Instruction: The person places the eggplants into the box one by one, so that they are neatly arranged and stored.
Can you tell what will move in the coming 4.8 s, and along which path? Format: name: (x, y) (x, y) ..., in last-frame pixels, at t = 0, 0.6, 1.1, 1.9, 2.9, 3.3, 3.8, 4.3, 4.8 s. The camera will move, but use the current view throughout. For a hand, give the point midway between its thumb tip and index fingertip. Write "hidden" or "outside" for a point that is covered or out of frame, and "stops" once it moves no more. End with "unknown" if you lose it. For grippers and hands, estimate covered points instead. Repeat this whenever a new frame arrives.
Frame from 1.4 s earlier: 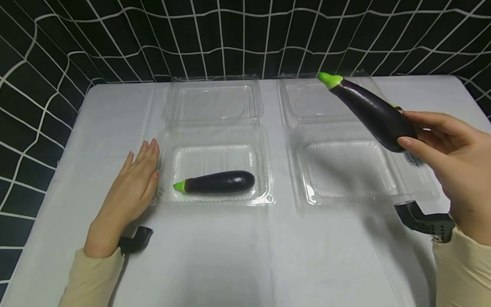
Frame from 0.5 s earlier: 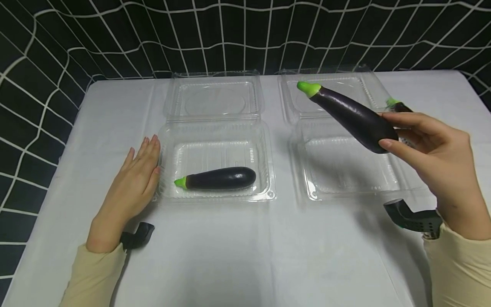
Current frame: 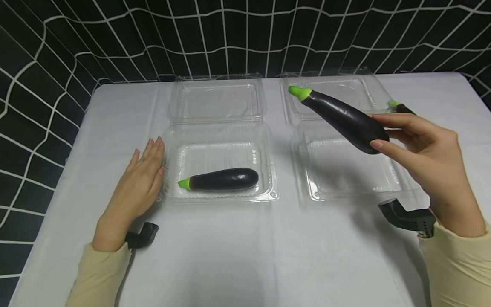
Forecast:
dark purple eggplant with green stem: (343, 119) (324, 122) (303, 130) (275, 138) (239, 154) (232, 156) (228, 154) (222, 156) (219, 158)
right hand: (372, 134) (355, 136) (335, 141) (308, 146) (272, 157) (265, 158) (259, 154) (252, 155) (248, 156)

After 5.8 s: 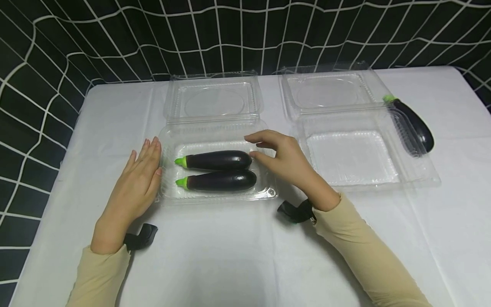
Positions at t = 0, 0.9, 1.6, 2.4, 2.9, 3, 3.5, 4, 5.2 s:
clear plastic clamshell box: (215, 140) (215, 140) (215, 140) (216, 140) (215, 132) (215, 132) (215, 128) (215, 124) (215, 122)
right hand: (260, 148) (300, 124) (278, 104) (273, 105) (274, 102) (274, 102) (272, 103) (272, 98) (279, 73)

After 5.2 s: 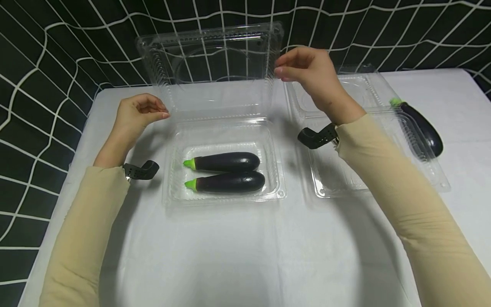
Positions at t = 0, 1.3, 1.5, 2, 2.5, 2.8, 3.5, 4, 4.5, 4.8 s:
clear plastic clamshell box: (220, 125) (224, 121) (224, 122) (224, 123) (223, 115) (224, 118) (224, 123) (224, 131) (226, 138) (226, 138)
left hand: (185, 116) (188, 106) (184, 93) (176, 72) (174, 79) (174, 86) (159, 81) (163, 107) (168, 135) (172, 151)
right hand: (283, 77) (293, 57) (293, 57) (295, 55) (293, 55) (300, 55) (301, 70) (306, 95) (304, 126) (302, 143)

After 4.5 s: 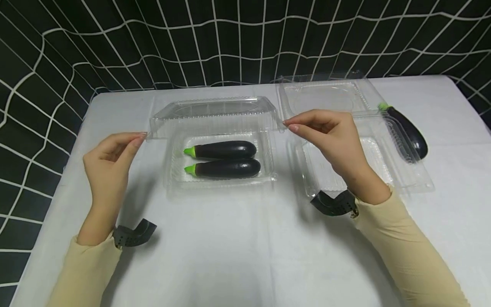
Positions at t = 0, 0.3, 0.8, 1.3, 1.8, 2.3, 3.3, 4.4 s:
dark purple eggplant with green stem: (222, 150) (222, 150) (222, 150) (222, 150) (222, 150) (222, 150) (216, 146) (205, 140)
clear plastic clamshell box: (219, 140) (220, 141) (221, 143) (222, 143) (222, 143) (222, 145) (214, 143) (201, 136)
dark purple eggplant with green stem: (225, 168) (225, 168) (225, 168) (225, 168) (225, 168) (225, 168) (219, 162) (207, 158)
left hand: (162, 137) (167, 153) (175, 172) (181, 175) (185, 176) (189, 178) (184, 177) (172, 169)
right hand: (294, 128) (292, 145) (289, 161) (289, 163) (288, 165) (287, 165) (279, 164) (264, 158)

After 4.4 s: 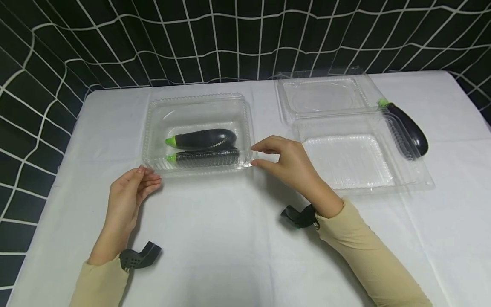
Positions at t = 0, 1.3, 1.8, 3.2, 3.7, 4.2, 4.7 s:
dark purple eggplant with green stem: (405, 128) (405, 128) (405, 128) (408, 126) (417, 127) (423, 122) (427, 116)
left hand: (169, 168) (267, 171) (313, 161) unknown
right hand: (263, 157) (361, 135) (414, 132) (407, 132) (415, 136) (423, 132) (431, 126)

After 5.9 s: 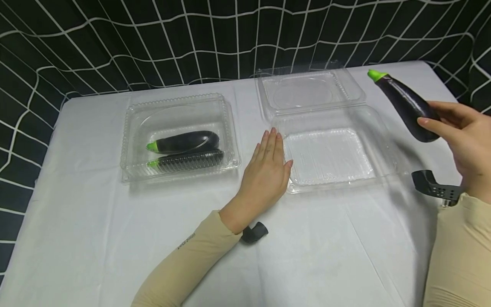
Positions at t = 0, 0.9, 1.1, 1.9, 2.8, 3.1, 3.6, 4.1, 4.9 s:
dark purple eggplant with green stem: (406, 105) (387, 108) (382, 110) (365, 120) (346, 135) (341, 144) (335, 152) (330, 155) (330, 155)
right hand: (415, 115) (397, 119) (394, 120) (379, 128) (361, 138) (357, 144) (351, 152) (345, 155) (344, 155)

